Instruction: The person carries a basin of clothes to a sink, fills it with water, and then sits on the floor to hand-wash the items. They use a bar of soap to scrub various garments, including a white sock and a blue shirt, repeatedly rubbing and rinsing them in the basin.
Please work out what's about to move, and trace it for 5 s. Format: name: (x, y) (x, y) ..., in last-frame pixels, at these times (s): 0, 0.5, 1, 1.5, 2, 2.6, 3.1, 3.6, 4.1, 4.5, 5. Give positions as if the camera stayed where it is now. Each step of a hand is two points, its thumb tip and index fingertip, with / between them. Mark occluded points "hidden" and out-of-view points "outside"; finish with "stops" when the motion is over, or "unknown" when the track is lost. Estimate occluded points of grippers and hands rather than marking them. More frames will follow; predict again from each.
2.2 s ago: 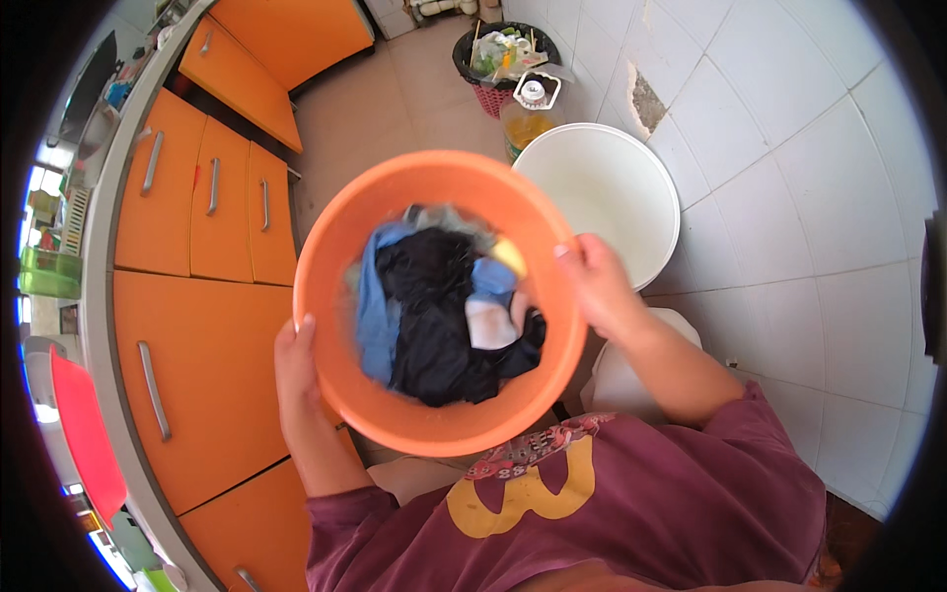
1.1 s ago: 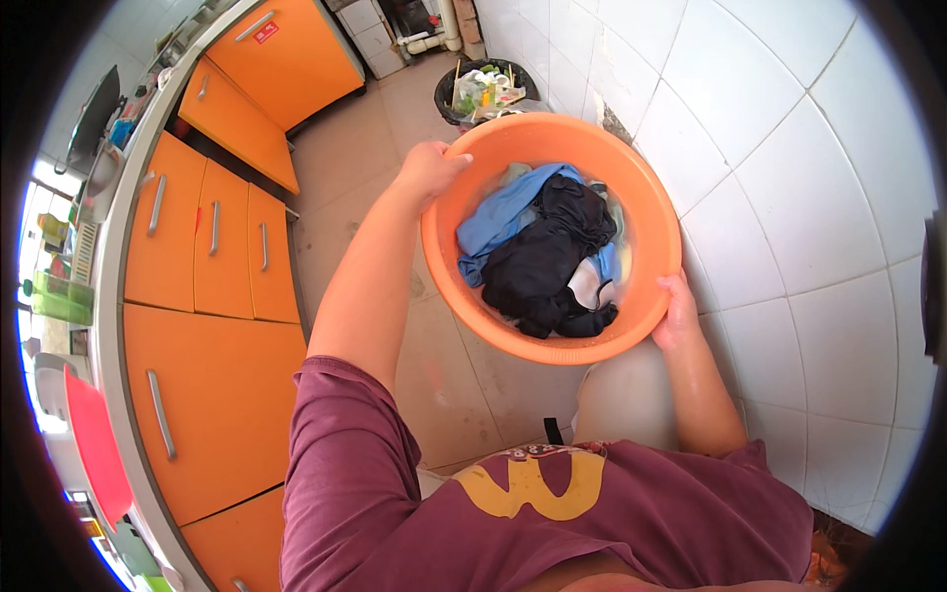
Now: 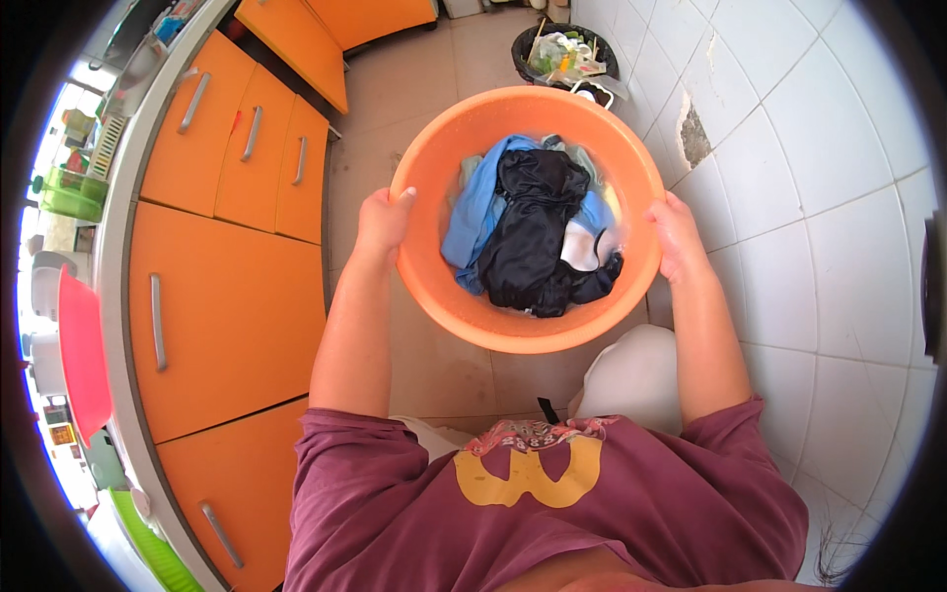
blue shirt with white collar: (481, 215) (481, 215) (567, 228) (506, 189) (490, 173) (477, 111) (442, 100) (438, 136) (450, 151) (461, 161) (471, 176)
yellow soap bar: (611, 203) (611, 203) (595, 225) (582, 243) (568, 254) (626, 171) (603, 224) (537, 293) (496, 268) (496, 303) (562, 306)
left hand: (413, 188)/(415, 193) (406, 188)/(386, 182) (590, 267)/(561, 263) (492, 265)/(492, 246) (490, 220)/(495, 229) (533, 201)/(527, 189) (515, 181)/(499, 169) (483, 197)/(488, 183) (482, 230)/(501, 205) (485, 240)/(503, 214) (500, 229)/(514, 204)
right hand: (649, 208)/(641, 195) (646, 176)/(656, 157) (599, 216)/(606, 206) (577, 254)/(581, 234) (538, 255)/(551, 241) (552, 164)/(589, 150) (542, 200)/(571, 216) (475, 269)/(496, 265) (490, 265)/(468, 236) (486, 286)/(466, 272) (536, 186)/(520, 200)

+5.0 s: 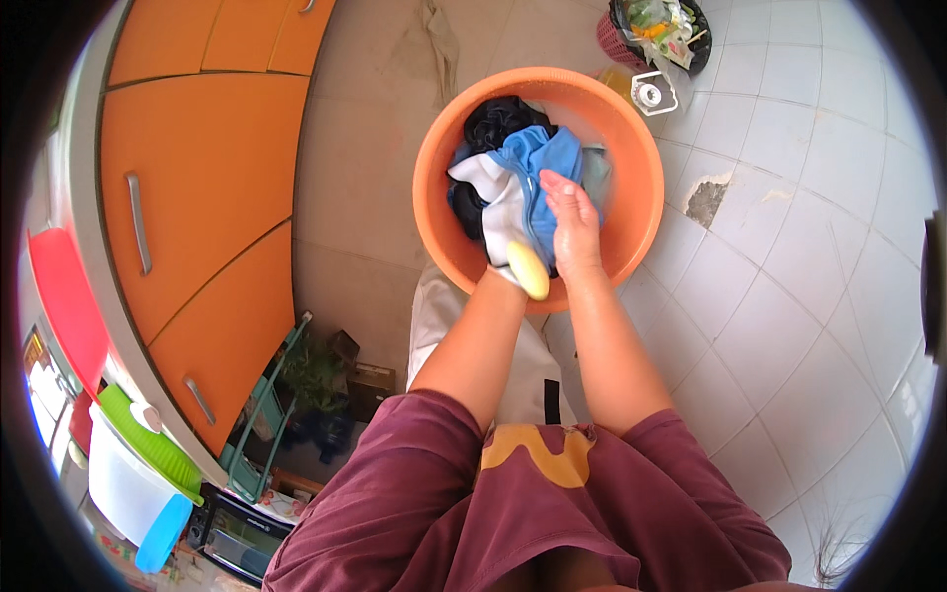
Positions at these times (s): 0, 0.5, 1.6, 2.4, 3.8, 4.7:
blue shirt with white collar: (521, 189) (519, 194) (545, 250) (540, 221) (526, 227) (521, 227)
yellow soap bar: (528, 271) (533, 213) (548, 281) hidden hidden (519, 222)
left hand: (511, 188)/(534, 171) (503, 216)/(522, 203) (542, 255)/(564, 268) (498, 198)/(527, 186) (490, 196)/(516, 212) (486, 198)/(519, 199)
right hand: (562, 187)/(542, 180) (529, 246)/(526, 220) (529, 223)/(527, 216) (526, 240)/(517, 205) (543, 187)/(532, 197) (551, 193)/(528, 195)

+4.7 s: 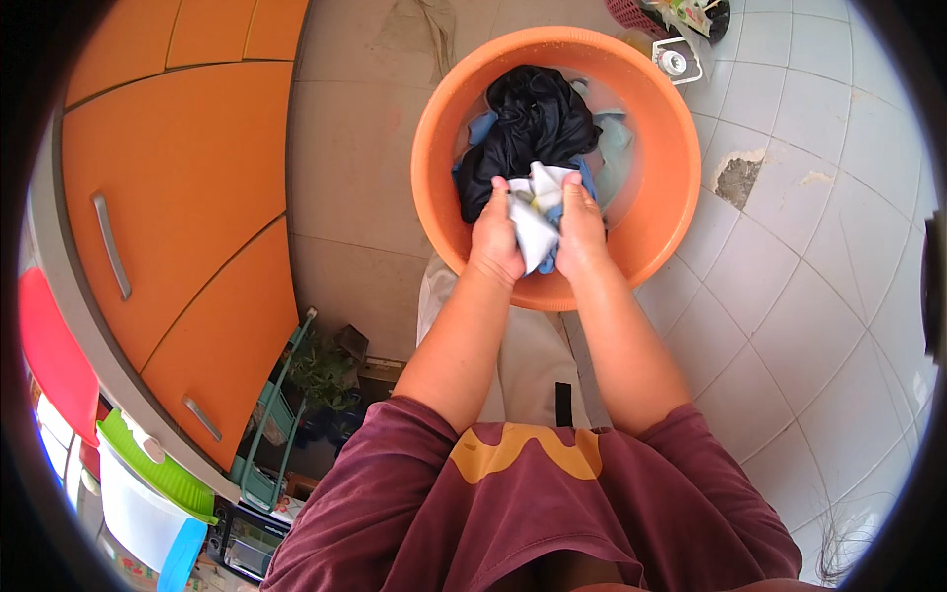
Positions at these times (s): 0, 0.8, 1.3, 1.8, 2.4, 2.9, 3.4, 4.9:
blue shirt with white collar: (540, 212) (557, 211) (540, 232) (550, 212) (567, 214) (570, 212) (605, 212) (576, 208)
yellow soap bar: (539, 207) (534, 178) (551, 161) (567, 145) stops
left hand: (498, 179)/(536, 179) (502, 181)/(532, 160) (518, 200)/(544, 184) (502, 191)/(541, 183) (507, 213)/(504, 170) (532, 196)/(528, 186) (514, 179)/(546, 166) (504, 177)/(522, 183)
right hand: (573, 172)/(545, 174) (510, 202)/(525, 202) (542, 152)/(553, 163) (602, 143)/(582, 149) (634, 177)/(622, 167) (627, 168)/(616, 163) (532, 170)/(551, 182) (504, 220)/(514, 221)

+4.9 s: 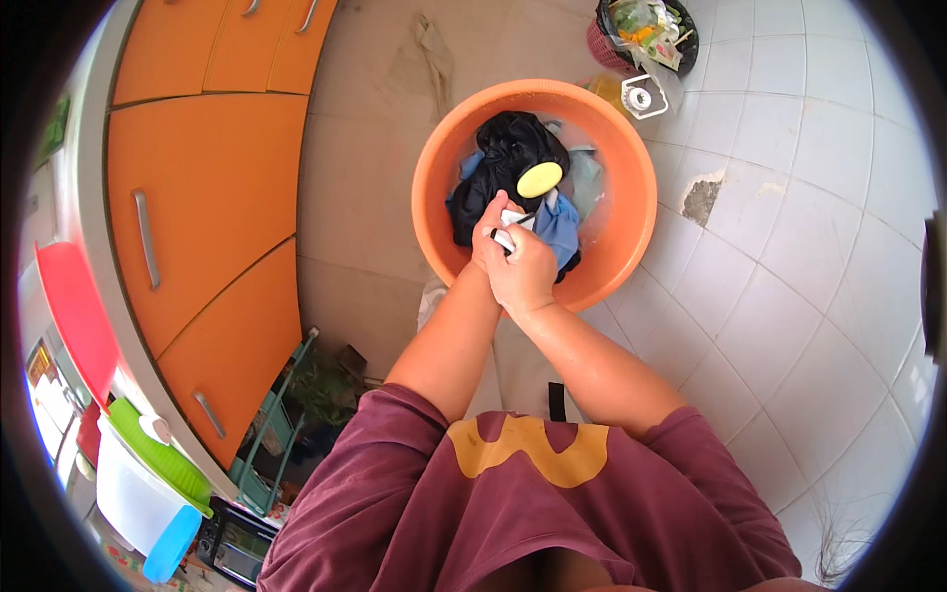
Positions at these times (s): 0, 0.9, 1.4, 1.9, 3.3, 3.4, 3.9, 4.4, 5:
left hand: (493, 203)/(506, 208) (475, 194)/(503, 204) (513, 206)/(521, 200) (492, 183)/(506, 199) (498, 200)/(515, 220) (499, 201)/(513, 221) (499, 194)/(514, 224) (538, 205)/(546, 206) (523, 198)/(543, 204)
right hand: (490, 237)/(499, 240) (597, 172)/(569, 185) (594, 192)/(583, 188) (517, 246)/(527, 238) (506, 211)/(518, 228) (492, 222)/(506, 233) (573, 165)/(566, 179) (584, 182)/(552, 193) (497, 243)/(517, 233)

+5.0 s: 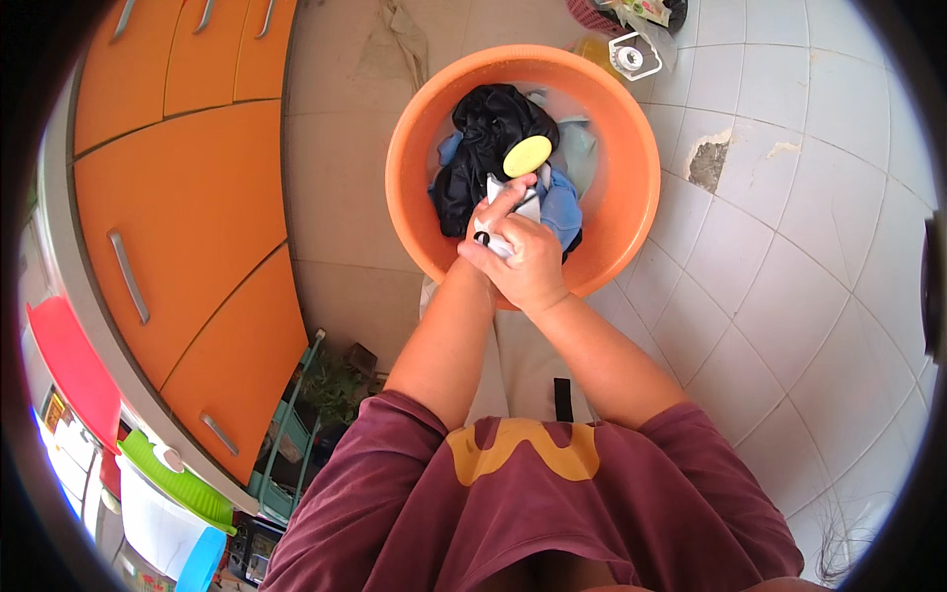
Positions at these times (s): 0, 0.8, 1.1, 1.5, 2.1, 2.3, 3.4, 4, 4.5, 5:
blue shirt with white collar: (550, 210) (575, 204) (581, 205) (552, 208) (527, 221) (525, 221) (547, 205) (549, 209) (531, 209) (533, 211)
left hand: (505, 179)/(530, 183) (506, 201)/(534, 191) (510, 202)/(536, 196) (492, 188)/(523, 177) (462, 191)/(510, 183) (478, 177)/(508, 168) (488, 183)/(518, 159) (486, 187)/(518, 171) (441, 183)/(497, 174) (508, 185)/(524, 179)
right hand: (481, 235)/(502, 220) (516, 164)/(525, 177) (528, 159)/(532, 178) (524, 168)/(533, 187) (565, 182)/(553, 172) (531, 215)/(541, 201) (479, 196)/(496, 205) (488, 188)/(503, 191) (600, 147)/(567, 157) (557, 168)/(548, 169)

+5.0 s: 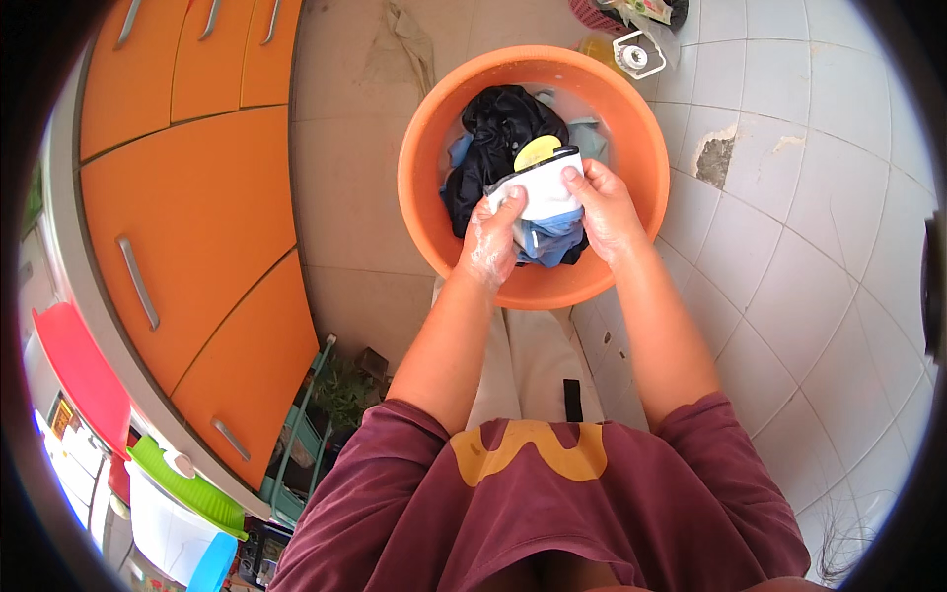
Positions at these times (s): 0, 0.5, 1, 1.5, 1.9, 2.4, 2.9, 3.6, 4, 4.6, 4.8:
blue shirt with white collar: (545, 210) (543, 215) (569, 213) (583, 208) (563, 211) (572, 208) (586, 204) (555, 206) (547, 201) (556, 208) (587, 205)
left hand: (519, 185)/(534, 179) (516, 168)/(527, 172) (493, 183)/(512, 203) (504, 175)/(517, 206) (495, 173)/(506, 200) (492, 169)/(502, 198) (495, 179)/(507, 205) (519, 189)/(526, 186) (502, 172)/(518, 181) (496, 183)/(507, 204) (511, 179)/(530, 198)
right hand: (567, 167)/(559, 169) (572, 173)/(552, 178) (497, 195)/(512, 218) (513, 178)/(516, 200) (500, 207)/(501, 218) (510, 188)/(513, 212) (516, 175)/(515, 203) (611, 127)/(578, 130) (525, 201)/(526, 203) (499, 205)/(504, 221) (516, 182)/(514, 200)

